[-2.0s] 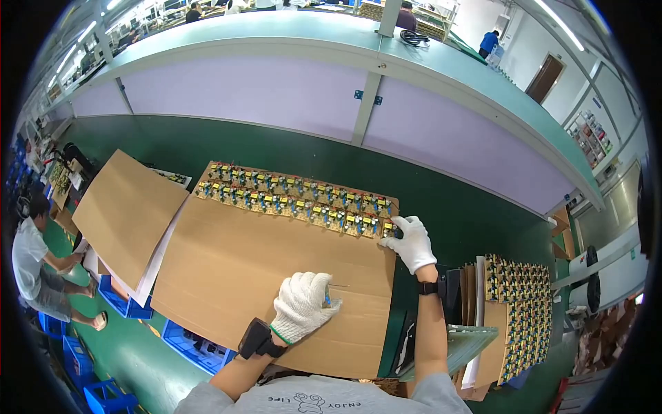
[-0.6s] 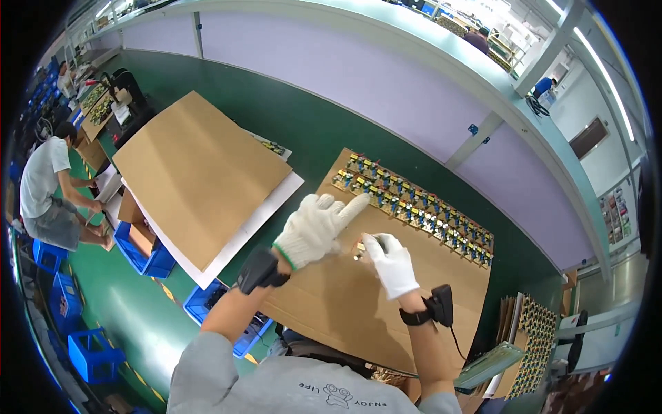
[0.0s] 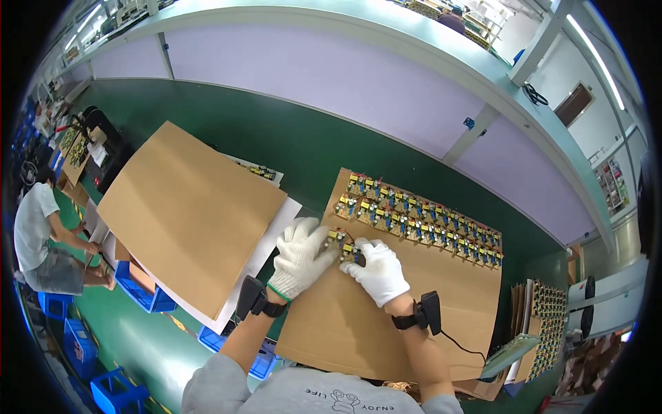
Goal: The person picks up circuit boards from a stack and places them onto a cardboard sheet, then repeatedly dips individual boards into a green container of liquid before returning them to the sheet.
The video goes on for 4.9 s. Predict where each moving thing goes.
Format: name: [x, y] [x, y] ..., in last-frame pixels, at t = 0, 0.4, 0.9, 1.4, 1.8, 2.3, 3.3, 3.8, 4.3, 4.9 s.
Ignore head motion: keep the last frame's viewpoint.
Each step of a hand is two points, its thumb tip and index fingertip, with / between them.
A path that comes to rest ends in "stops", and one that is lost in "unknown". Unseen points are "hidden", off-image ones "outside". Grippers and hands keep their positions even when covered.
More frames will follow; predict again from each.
small yellow circuit board: [336, 239] [335, 224] stops
small yellow circuit board: [352, 253] [350, 232] stops
strip of yellow circuit boards: hidden hidden hidden [537, 368] [537, 368] [531, 368] [529, 357] [522, 359] [541, 368] [540, 365]
left hand: [332, 251]/[325, 233] [329, 239]/[323, 229] [294, 244]/[289, 234] [292, 278]/[283, 263] [387, 326]/[391, 315] [456, 342]/[465, 331] [477, 349]/[482, 338] [484, 354]/[488, 343] [513, 373]/[513, 357] [499, 366]/[505, 352]
right hand: [345, 266]/[358, 244] [348, 249]/[361, 227] [388, 281]/[408, 263] [509, 400]/[517, 407] [523, 362]/[530, 368] [520, 358]/[520, 364] [500, 350]/[502, 356] [506, 349]/[501, 354] [516, 368]/[512, 356] [513, 359]/[508, 355]

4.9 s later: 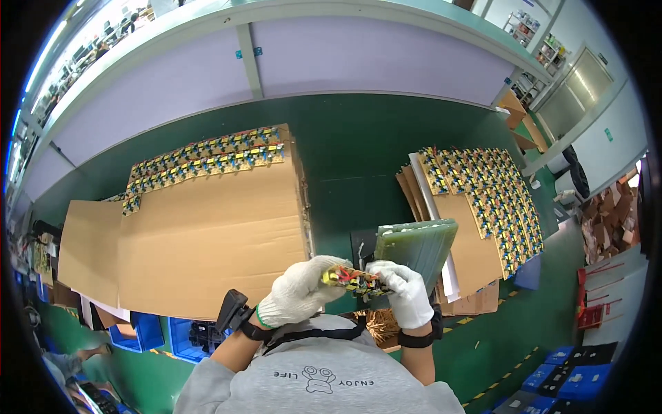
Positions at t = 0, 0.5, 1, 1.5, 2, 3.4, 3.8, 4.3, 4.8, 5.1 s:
strip of yellow circuit boards: [356, 279] [237, 252] [140, 265] [102, 265] [100, 259] [100, 240] [108, 243] [103, 243] [98, 246] [108, 251]
small yellow circuit board: hidden hidden hidden hidden [176, 245] [145, 204] stops
small yellow circuit board: hidden hidden hidden hidden hidden hidden [172, 220] [160, 200] [154, 202] [154, 202]
small yellow circuit board: hidden hidden hidden hidden hidden hidden hidden hidden [160, 243] [184, 215]
left hand: [341, 288]/[340, 265] [246, 260]/[249, 244] [205, 284]/[178, 236] [171, 298]/[147, 259] [156, 270]/[141, 246] [160, 262]/[145, 241] [165, 261]/[145, 237] [159, 260]/[140, 239] [162, 264]/[144, 230] [172, 262]/[150, 229]
right hand: [382, 271]/[373, 266] [345, 275]/[338, 259] [245, 238]/[245, 252] [188, 240]/[195, 258] [169, 226]/[184, 234] [145, 226]/[156, 239] [172, 213]/[188, 187] [163, 211]/[169, 187] [159, 220]/[164, 235] [184, 219]/[196, 193]

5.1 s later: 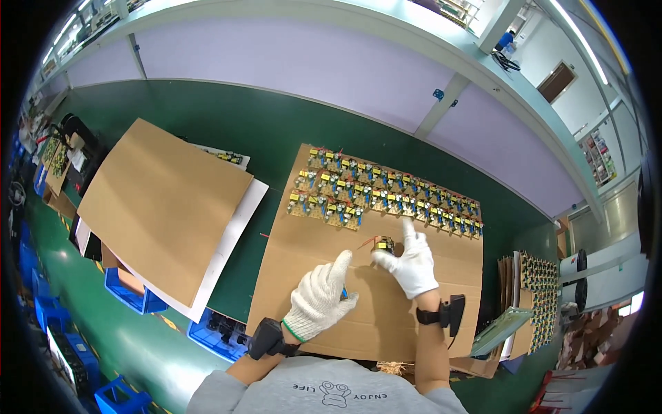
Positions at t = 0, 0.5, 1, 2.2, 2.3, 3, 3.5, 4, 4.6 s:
small yellow circuit board: [384, 247] [372, 219] stops
strip of yellow circuit boards: hidden hidden hidden [547, 314] [547, 314] [547, 314] [543, 310] [546, 331] [526, 335]
left hand: [355, 295]/[346, 252] [355, 296]/[339, 250] [331, 288]/[290, 241] [300, 259]/[287, 235] [319, 265]/[305, 241] [406, 310]/[414, 288] [432, 316]/[444, 296] [443, 319]/[454, 300] [452, 323]/[463, 306]
right hand: [379, 251]/[401, 229] [361, 235]/[377, 211] [333, 306]/[339, 269] [480, 301]/[497, 293] [502, 322]/[508, 321] [524, 300]/[529, 310] [519, 302]/[524, 309] [515, 328]/[513, 326] [493, 335]/[495, 339]

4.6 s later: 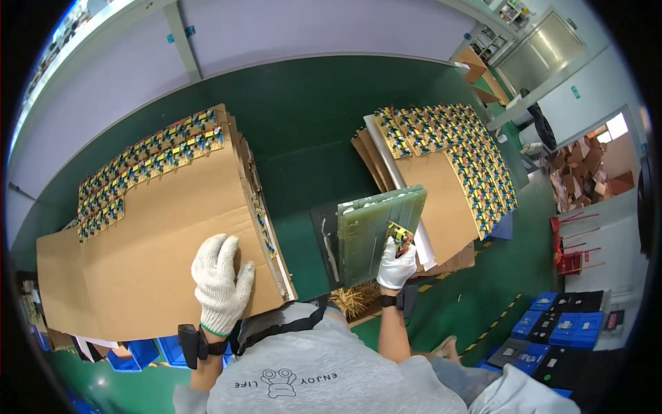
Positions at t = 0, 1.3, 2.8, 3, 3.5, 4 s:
strip of yellow circuit boards: [399, 239] [274, 311] [109, 312] [98, 307] [112, 318] [112, 295]
left hand: [245, 267]/[234, 243] [295, 286]/[296, 258] [186, 306]/[180, 291] [172, 304]/[161, 289] [181, 325]/[184, 322] [138, 289]/[137, 264]
right hand: [390, 239]/[400, 241] [349, 260]/[354, 230] [212, 293]/[198, 288] [198, 297]/[190, 287] [202, 316]/[198, 311] [193, 330]/[182, 329]

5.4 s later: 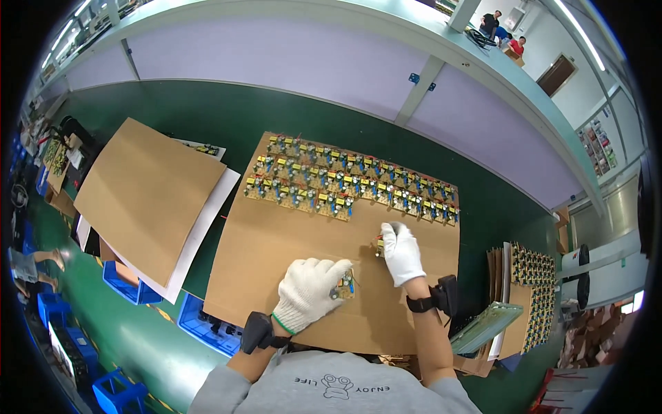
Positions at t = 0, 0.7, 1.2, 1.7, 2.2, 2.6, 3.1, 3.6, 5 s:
strip of yellow circuit boards: [343, 286] [340, 284] [359, 276] [360, 273] [351, 275] [349, 270] [366, 277] [369, 282] [362, 274]
small yellow circuit board: [380, 246] [364, 213] stops
small yellow circuit board: hidden hidden hidden hidden [388, 246] [377, 216] stops
small yellow circuit board: hidden hidden hidden hidden hidden hidden hidden [375, 283] [393, 219]
left hand: [343, 292]/[345, 264] [344, 296]/[341, 257] [352, 271]/[353, 235] [362, 283]/[360, 255] [366, 284]/[357, 255] [367, 285]/[341, 237] [370, 287]/[350, 235] [376, 292]/[367, 240] [339, 265]/[327, 236]
right hand: [380, 234]/[397, 215] [353, 230]/[369, 202] [360, 252]/[361, 265] [368, 244]/[356, 248] [387, 250]/[405, 222] [368, 228]/[383, 207] [372, 245]/[372, 254] [380, 253]/[374, 264] [354, 292]/[369, 265]

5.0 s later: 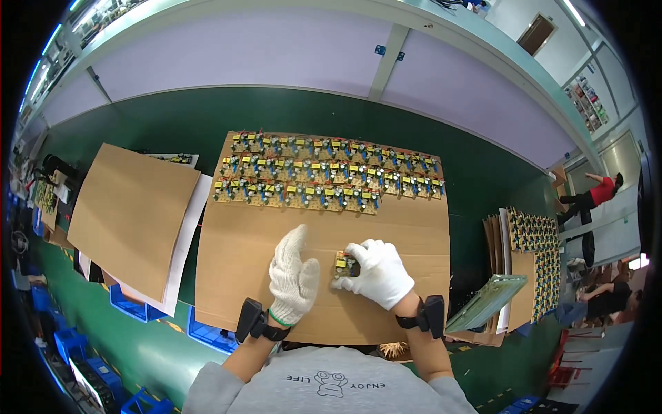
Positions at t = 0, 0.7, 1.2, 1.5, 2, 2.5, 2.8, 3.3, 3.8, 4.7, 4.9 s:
strip of yellow circuit boards: hidden hidden [524, 235] [506, 229] [517, 226] [487, 312] [492, 304] [492, 304] [489, 309] [417, 314] [417, 307]
left hand: [316, 260]/[301, 231] [307, 255]/[300, 229] [294, 247]/[286, 226] [299, 252]/[291, 234] [359, 284]/[356, 262] [426, 289]/[434, 268] [429, 295]/[435, 275] [423, 291]/[431, 273] [432, 304]/[439, 278] [389, 326]/[407, 297] [395, 320]/[409, 287]
right hand: [340, 285]/[352, 254] [380, 217]/[395, 193] [512, 264]/[519, 266] [505, 228]/[512, 231] [511, 231]/[509, 227] [477, 312]/[480, 317] [484, 303]/[487, 308] [490, 299]/[491, 301] [492, 309]/[489, 307] [521, 293]/[512, 287] [505, 295]/[492, 301]

